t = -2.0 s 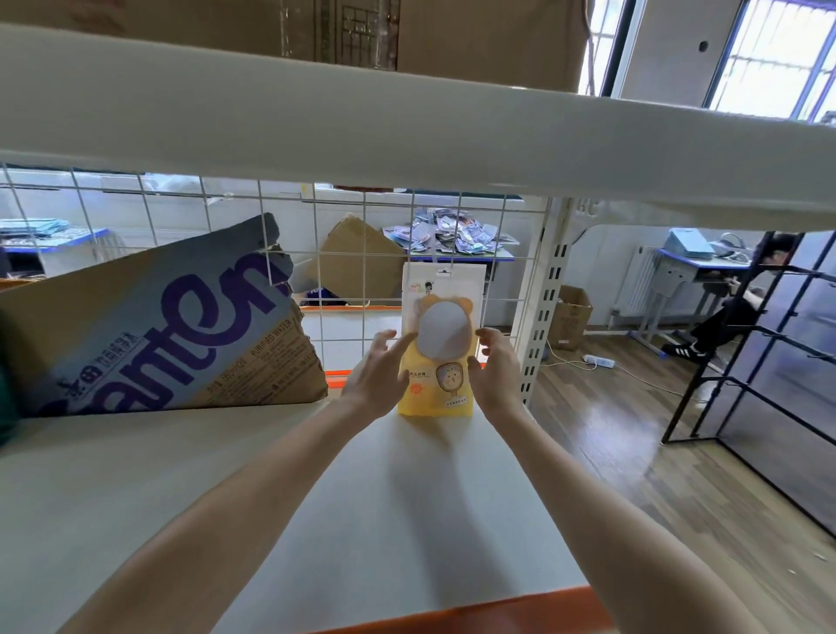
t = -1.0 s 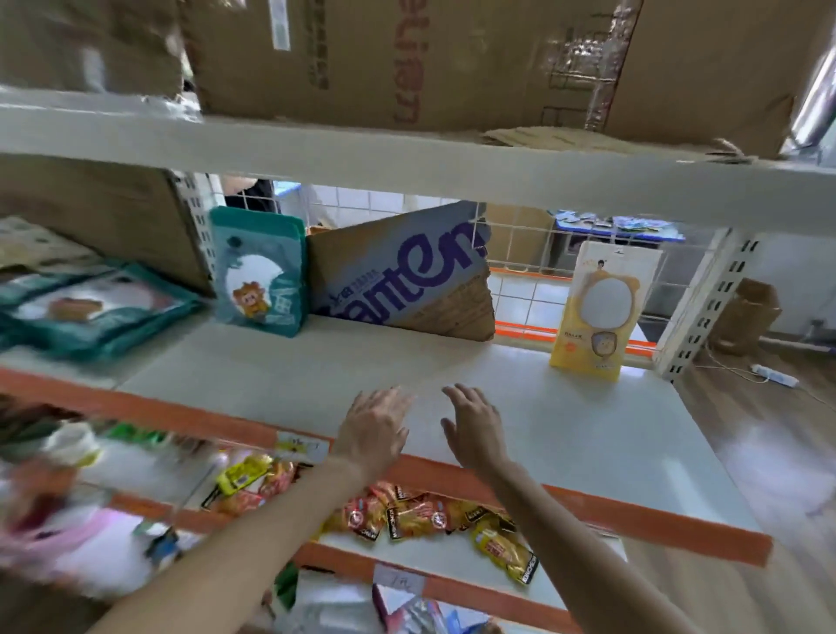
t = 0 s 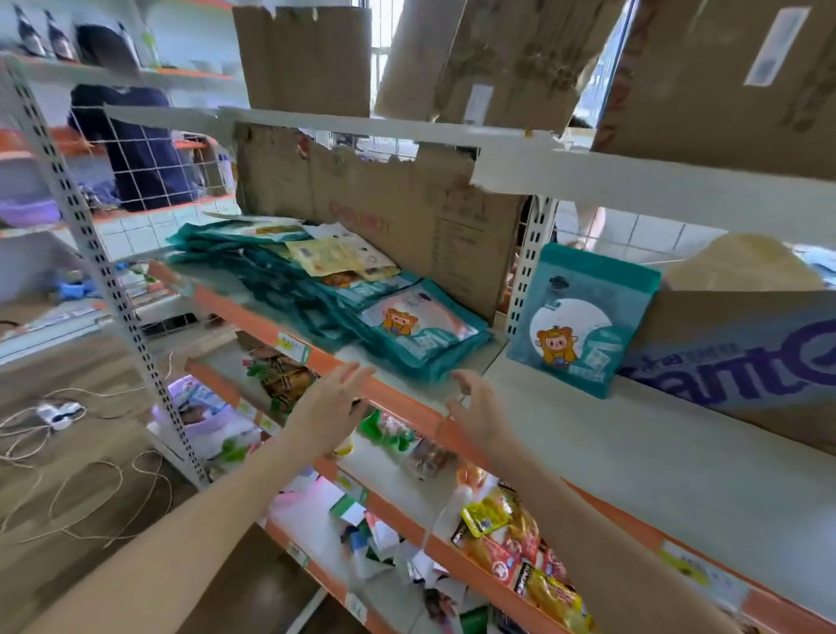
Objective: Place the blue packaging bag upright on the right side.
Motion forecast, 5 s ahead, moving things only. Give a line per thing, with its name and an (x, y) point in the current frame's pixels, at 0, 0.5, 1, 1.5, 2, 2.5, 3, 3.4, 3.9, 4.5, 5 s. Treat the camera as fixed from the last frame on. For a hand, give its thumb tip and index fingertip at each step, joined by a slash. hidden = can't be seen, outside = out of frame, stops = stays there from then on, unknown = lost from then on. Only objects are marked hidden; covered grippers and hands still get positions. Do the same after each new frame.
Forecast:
teal bag with orange-rimmed mirror: (415, 324) (415, 324) (415, 320) (423, 329) (486, 341) (560, 336) (576, 329) (579, 329) stops
left hand: (367, 397)/(372, 364) (372, 363)/(396, 331) (376, 354)/(405, 333) (405, 365)/(426, 350) (430, 333)/(447, 310) (502, 328)/(515, 304) (524, 322)/(533, 302) (531, 322)/(535, 304) (531, 325)/(538, 296) (524, 338)/(542, 295) (521, 335)/(537, 307)
right hand: (447, 400)/(451, 373) (448, 342)/(456, 331) (445, 336)/(452, 331) (453, 337)/(464, 324) (516, 354)/(527, 332) (585, 353)/(601, 334) (612, 341)/(625, 318) (617, 338)/(628, 317) (598, 362)/(626, 316) (578, 336)/(593, 314) (593, 362)/(622, 307)

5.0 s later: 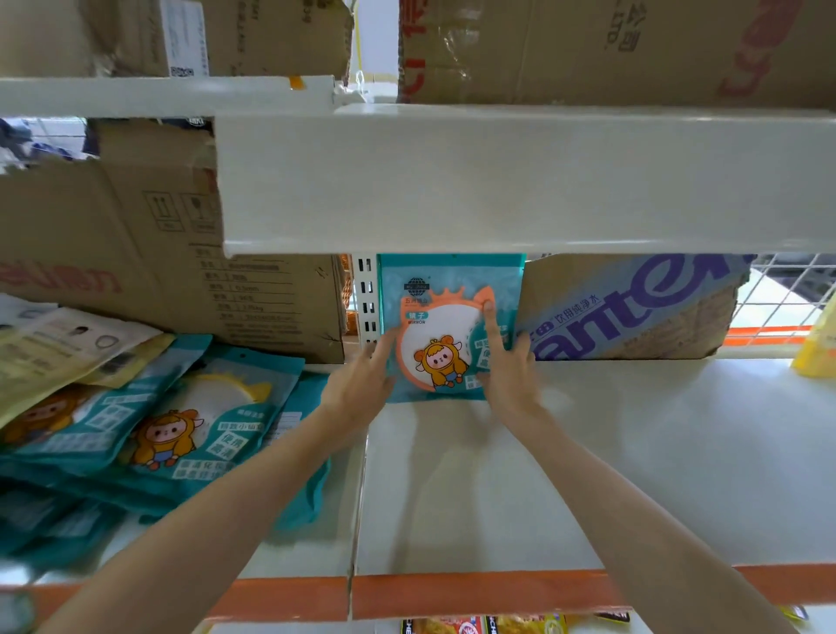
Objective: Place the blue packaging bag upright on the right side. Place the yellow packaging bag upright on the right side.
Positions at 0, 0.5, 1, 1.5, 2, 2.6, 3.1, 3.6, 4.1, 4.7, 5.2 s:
yellow bag with orange bear mirror: (59, 356) (59, 356) (59, 356) (59, 356) (70, 383) (52, 389) (62, 408) (53, 442) (108, 455) (140, 464) (265, 493)
left hand: (394, 373)/(398, 327) (182, 398)/(178, 388) outside outside outside outside outside outside outside (21, 522)/(49, 482) (184, 501)/(187, 472)
right hand: (482, 368)/(496, 299) (332, 353)/(322, 315) (94, 404)/(113, 367) (64, 397)/(78, 369) (83, 393)/(81, 369) (98, 385)/(86, 353) (47, 435)/(51, 387) (101, 447)/(89, 424) (102, 468)/(106, 441) (121, 484)/(110, 442) (258, 487)/(243, 462)

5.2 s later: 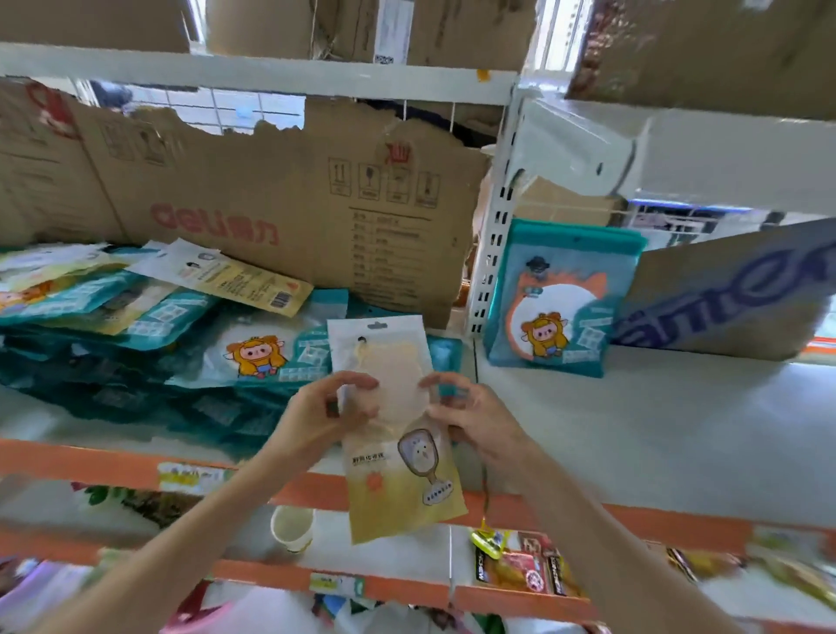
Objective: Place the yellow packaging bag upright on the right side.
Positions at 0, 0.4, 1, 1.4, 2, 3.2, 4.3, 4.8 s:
yellow bag with orange bear mirror: (395, 426) (601, 447) outside outside outside outside outside outside
left hand: (374, 411)/(379, 388) (564, 441)/(586, 403) outside outside outside outside outside outside
right hand: (422, 411)/(415, 388) (621, 437)/(629, 413) outside outside outside outside outside outside

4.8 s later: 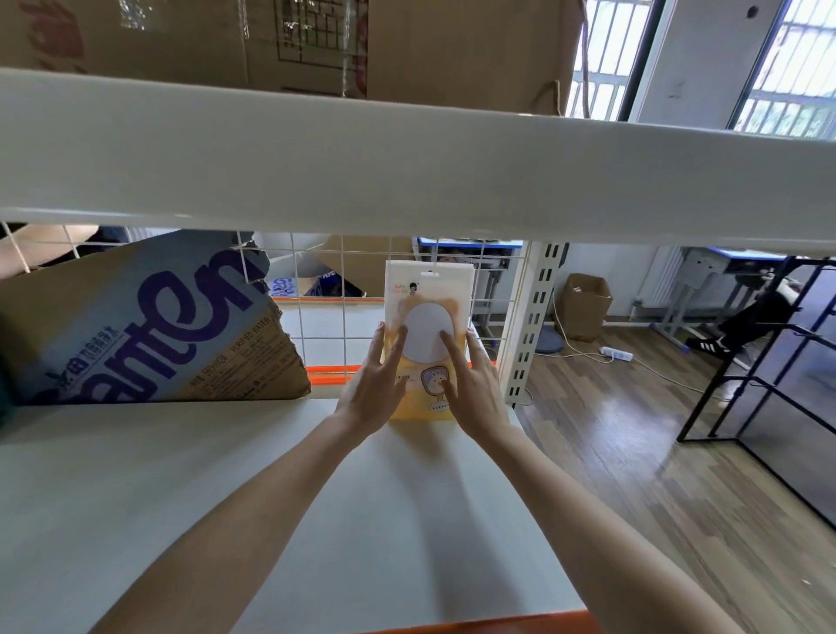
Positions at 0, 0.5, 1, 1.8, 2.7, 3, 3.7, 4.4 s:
left hand: (402, 388)/(409, 326) (397, 377)/(393, 328) (346, 469)/(353, 430) outside unknown
right hand: (446, 379)/(447, 325) (447, 387)/(450, 335) (409, 446)/(410, 408) outside outside outside outside outside

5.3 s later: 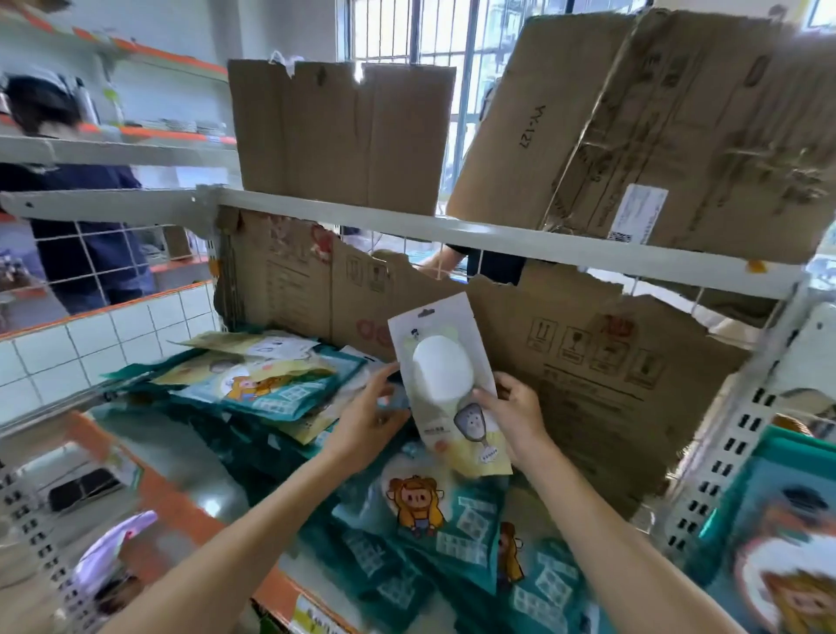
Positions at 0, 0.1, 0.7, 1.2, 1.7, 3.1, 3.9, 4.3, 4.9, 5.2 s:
yellow bag with green bear mirror: (448, 386) (456, 391) (484, 469) (589, 555) outside outside outside outside outside outside
left hand: (406, 410)/(407, 364) (419, 411)/(422, 364) (457, 455)/(463, 421) (552, 529)/(564, 492) outside unknown
right hand: (470, 390)/(472, 376) (476, 396)/(480, 383) (514, 469)/(512, 441) (639, 554)/(652, 517) outside unknown

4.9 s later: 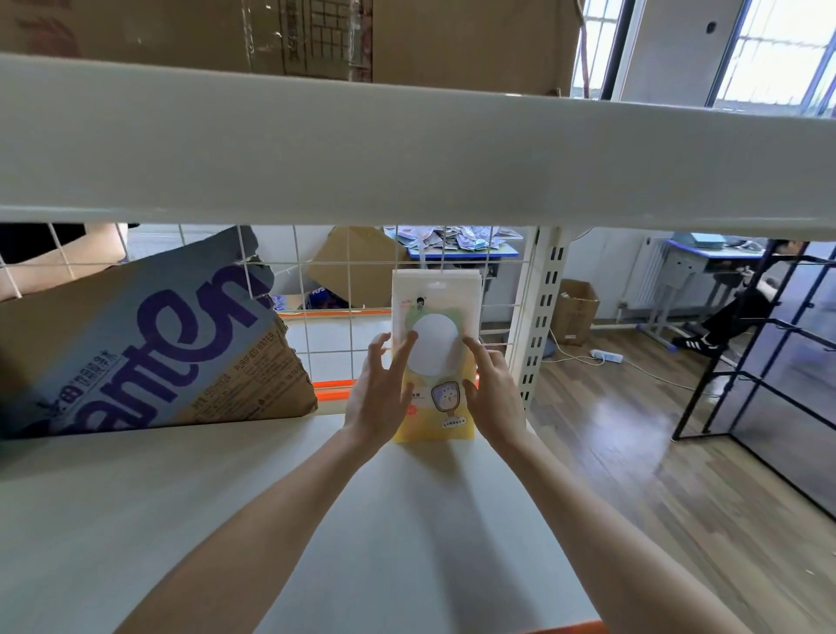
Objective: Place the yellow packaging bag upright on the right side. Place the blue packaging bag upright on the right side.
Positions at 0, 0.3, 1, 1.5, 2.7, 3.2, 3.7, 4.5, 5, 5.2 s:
yellow bag with green bear mirror: (435, 357) (435, 359) (432, 376) stops
left hand: (409, 394)/(414, 335) (407, 395)/(411, 334) (255, 484)/(252, 431) outside outside outside outside outside outside outside
right hand: (470, 381)/(466, 332) (472, 389)/(469, 335) (331, 478)/(322, 426) outside outside outside outside outside outside outside

